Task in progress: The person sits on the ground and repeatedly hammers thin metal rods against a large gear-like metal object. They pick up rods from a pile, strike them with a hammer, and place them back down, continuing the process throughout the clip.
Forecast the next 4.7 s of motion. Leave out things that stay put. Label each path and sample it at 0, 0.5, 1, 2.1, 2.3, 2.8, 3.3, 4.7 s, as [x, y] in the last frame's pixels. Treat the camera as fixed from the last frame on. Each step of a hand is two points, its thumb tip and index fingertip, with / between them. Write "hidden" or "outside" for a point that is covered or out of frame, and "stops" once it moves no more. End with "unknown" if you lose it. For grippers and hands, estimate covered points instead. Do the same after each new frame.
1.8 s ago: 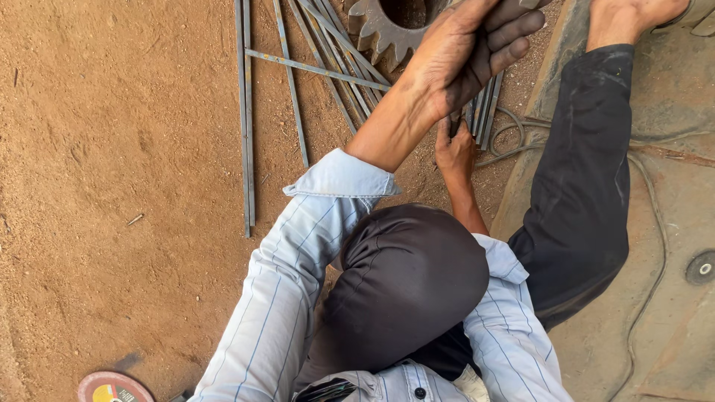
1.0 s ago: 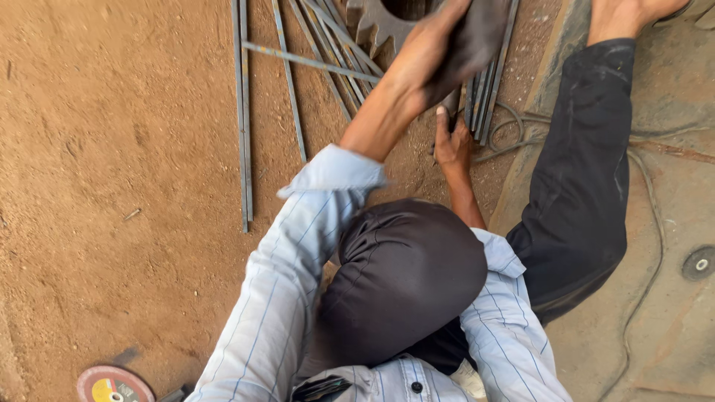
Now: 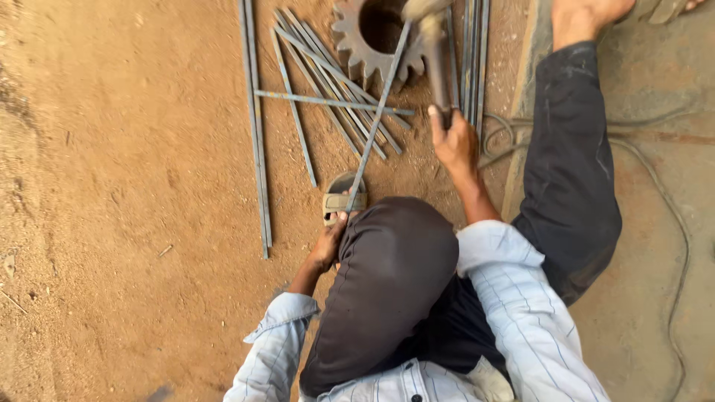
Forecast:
hammer with wooden handle: [436, 61] [439, 69] [429, 71] [447, 63] [451, 62] [453, 121] [451, 121] [451, 36]
long thin square metal rod: [379, 114] [378, 87] [268, 197] [410, 36] [416, 33] outside outside [384, 110]
left hand: [340, 214]/[356, 228] [339, 210]/[345, 218] [175, 295]/[199, 278] [376, 125]/[383, 142] [406, 44]/[431, 52] outside outside/[487, 18] [344, 216]/[354, 236]
right hand: [434, 105]/[441, 115] [436, 117]/[448, 127] [426, 117]/[436, 132] [440, 106]/[443, 128] [446, 107]/[450, 127] [442, 115]/[451, 125] [439, 118]/[450, 128] [446, 88]/[457, 92]

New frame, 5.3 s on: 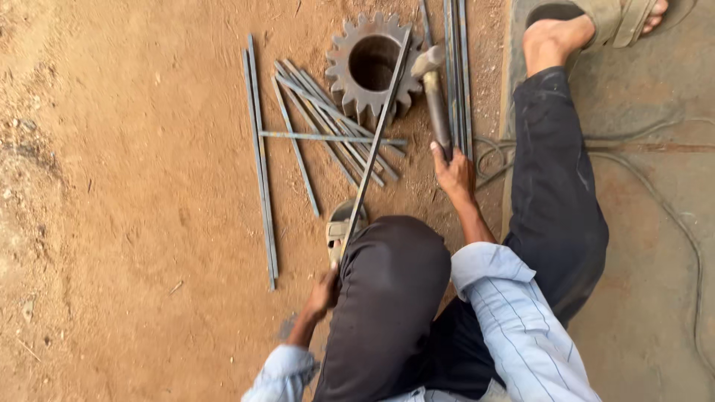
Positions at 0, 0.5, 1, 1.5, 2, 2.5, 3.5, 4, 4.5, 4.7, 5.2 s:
hammer with wooden handle: [435, 100] [434, 93] [421, 105] [421, 108] [420, 107] [426, 124] [441, 84] [435, 64] [449, 59] [503, 53] [429, 102]
long thin square metal rod: [373, 151] [427, 61] [427, 61] [427, 61] [427, 61] hidden hidden hidden hidden hidden hidden
long thin square metal rod: [259, 170] [259, 170] [254, 158] [248, 144] [333, 90] [382, 36] [393, 64] [394, 64] [385, 83] [380, 99] [383, 88]
left hand: [338, 255]/[339, 278] [348, 178]/[344, 163] [270, 221]/[254, 228] [279, 237]/[283, 242] [323, 188]/[324, 190] [377, 79]/[403, 72] [381, 107]/[389, 143] [379, 107]/[383, 145] [365, 156]/[371, 188] [357, 183]/[361, 193] [370, 158]/[386, 173]
right hand: [433, 140]/[444, 148] [431, 141]/[447, 151] [420, 149]/[433, 160] [417, 149]/[431, 161] [420, 151]/[429, 160] [419, 154]/[430, 165] [437, 146]/[433, 157] [429, 127]/[431, 134] [441, 123]/[439, 138] [459, 110]/[452, 118] [426, 146]/[444, 153]

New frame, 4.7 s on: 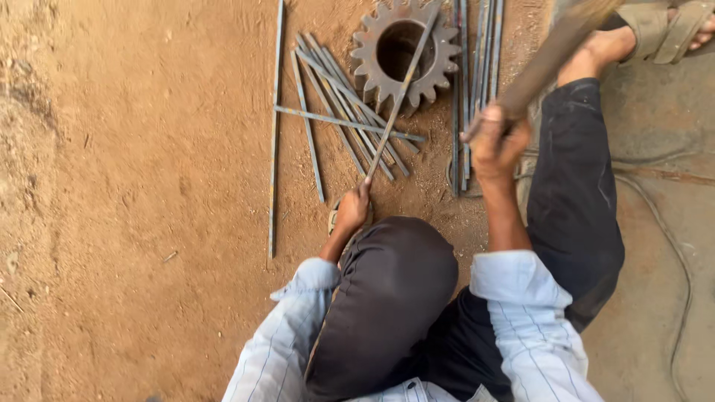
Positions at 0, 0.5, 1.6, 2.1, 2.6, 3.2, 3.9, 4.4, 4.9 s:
hammer with wooden handle: [544, 65] [453, 102] [444, 160] [460, 97] [441, 89] [468, 70] [449, 101] [447, 145] [444, 157]
long thin square metal rod: [402, 92] [408, 82] [452, 63] [409, 75] [399, 106] [390, 119] [382, 119] [451, 41] [467, 57]
left hand: [368, 176]/[369, 186] [385, 153]/[398, 170] [434, 69]/[455, 80] [389, 142]/[380, 145] [367, 182]/[365, 190] [343, 235]/[342, 240] [339, 233]/[336, 237] [443, 53]/[473, 52] [448, 49]/[482, 52]
right hand: [488, 119]/[477, 125] [444, 147]/[460, 157] [432, 156]/[433, 167] [450, 150]/[443, 162] [437, 129]/[438, 138] [452, 129]/[449, 137] [440, 153]/[452, 160] [434, 159]/[445, 163] [432, 161]/[442, 165]

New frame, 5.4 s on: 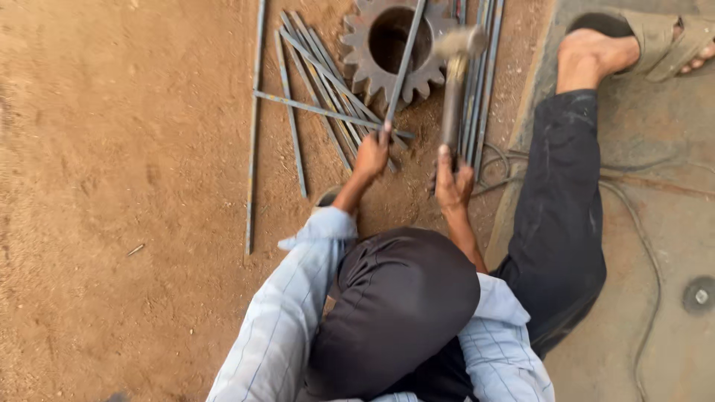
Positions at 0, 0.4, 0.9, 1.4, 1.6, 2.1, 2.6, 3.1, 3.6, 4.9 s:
hammer with wooden handle: [454, 95] [508, 80] [483, 76] [469, 64] [453, 82] [448, 126] [442, 142] [453, 89] [434, 87] [442, 145]
long thin square metal rod: [406, 61] [410, 54] [402, 70] [385, 97] [380, 92] [442, 40] [478, 51] [391, 88] [380, 120] [456, 28]
left hand: [393, 121]/[394, 142] [395, 94]/[394, 130] [372, 144]/[369, 172] [340, 198]/[338, 225] [336, 206]/[342, 213] [433, 46]/[466, 57] [457, 28]/[494, 37] [355, 176]/[353, 175] [332, 222]/[328, 221] [448, 30]/[475, 40]
right hand: [441, 146]/[435, 159] [461, 123]/[450, 126] [451, 122]/[443, 136] [445, 122]/[443, 123] [435, 135]/[439, 148] [436, 147]/[440, 163] [430, 149]/[435, 154] [448, 140]/[436, 154] [430, 135]/[436, 145] [432, 148]/[441, 157]

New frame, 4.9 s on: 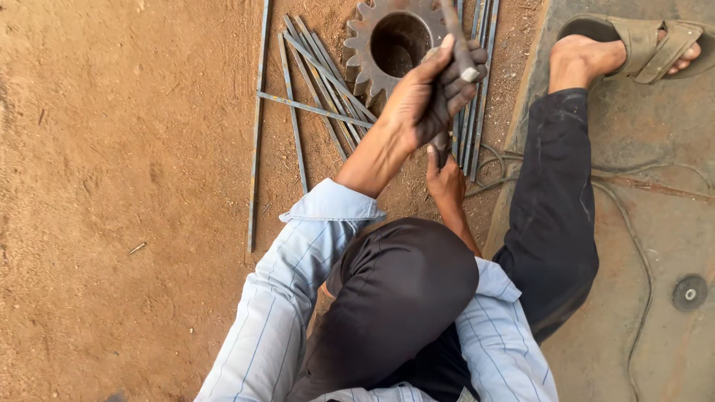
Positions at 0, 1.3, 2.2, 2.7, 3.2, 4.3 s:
hammer with wooden handle: [440, 147] [453, 86] [485, 61] [451, 45] [446, 95] [442, 159]
long thin square metal rod: [456, 33] [382, 116] [363, 126] [365, 124] [393, 91] [465, 75]
left hand: [448, 35]/[474, 44] [331, 225]/[326, 226] [303, 252]/[305, 248] [310, 247]/[314, 239] [362, 161]/[372, 180] [447, 67]/[472, 84]
right hand: [430, 150]/[438, 159] [436, 125]/[436, 130] [461, 115]/[453, 107] [433, 80]/[446, 89] [433, 142]/[438, 159] [430, 156]/[435, 156]

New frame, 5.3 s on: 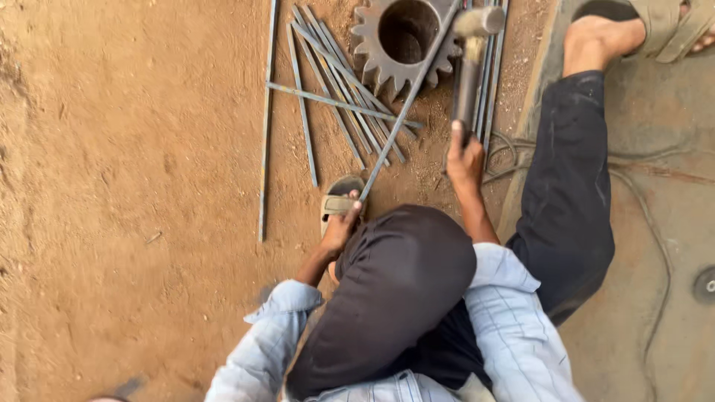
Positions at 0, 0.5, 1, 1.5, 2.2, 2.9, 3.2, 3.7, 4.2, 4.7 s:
hammer with wooden handle: [469, 76] [452, 92] [450, 137] [449, 140] [456, 86] [460, 85] [452, 92] [451, 135] [454, 101] [473, 84]
long thin square metal rod: [410, 100] [424, 57] [495, 33] [497, 39] [407, 92] [404, 90] [432, 53] [497, 58] [428, 97] [409, 89]
left hand: [356, 200]/[358, 209] [407, 104]/[424, 103] [470, 23]/[495, 31] [471, 27]/[490, 36] [371, 170]/[370, 192] [374, 169]/[376, 197] [419, 78]/[441, 84] [469, 36]/[478, 43] [419, 95]/[440, 107] [393, 130]/[391, 150]
right hand: [452, 127]/[451, 143] [442, 136]/[447, 148] [438, 132]/[442, 142] [437, 129]/[442, 143] [449, 132]/[438, 146] [448, 133]/[454, 142] [442, 136]/[446, 148] [439, 136]/[450, 138] [444, 136]/[441, 145] [457, 122]/[452, 124]

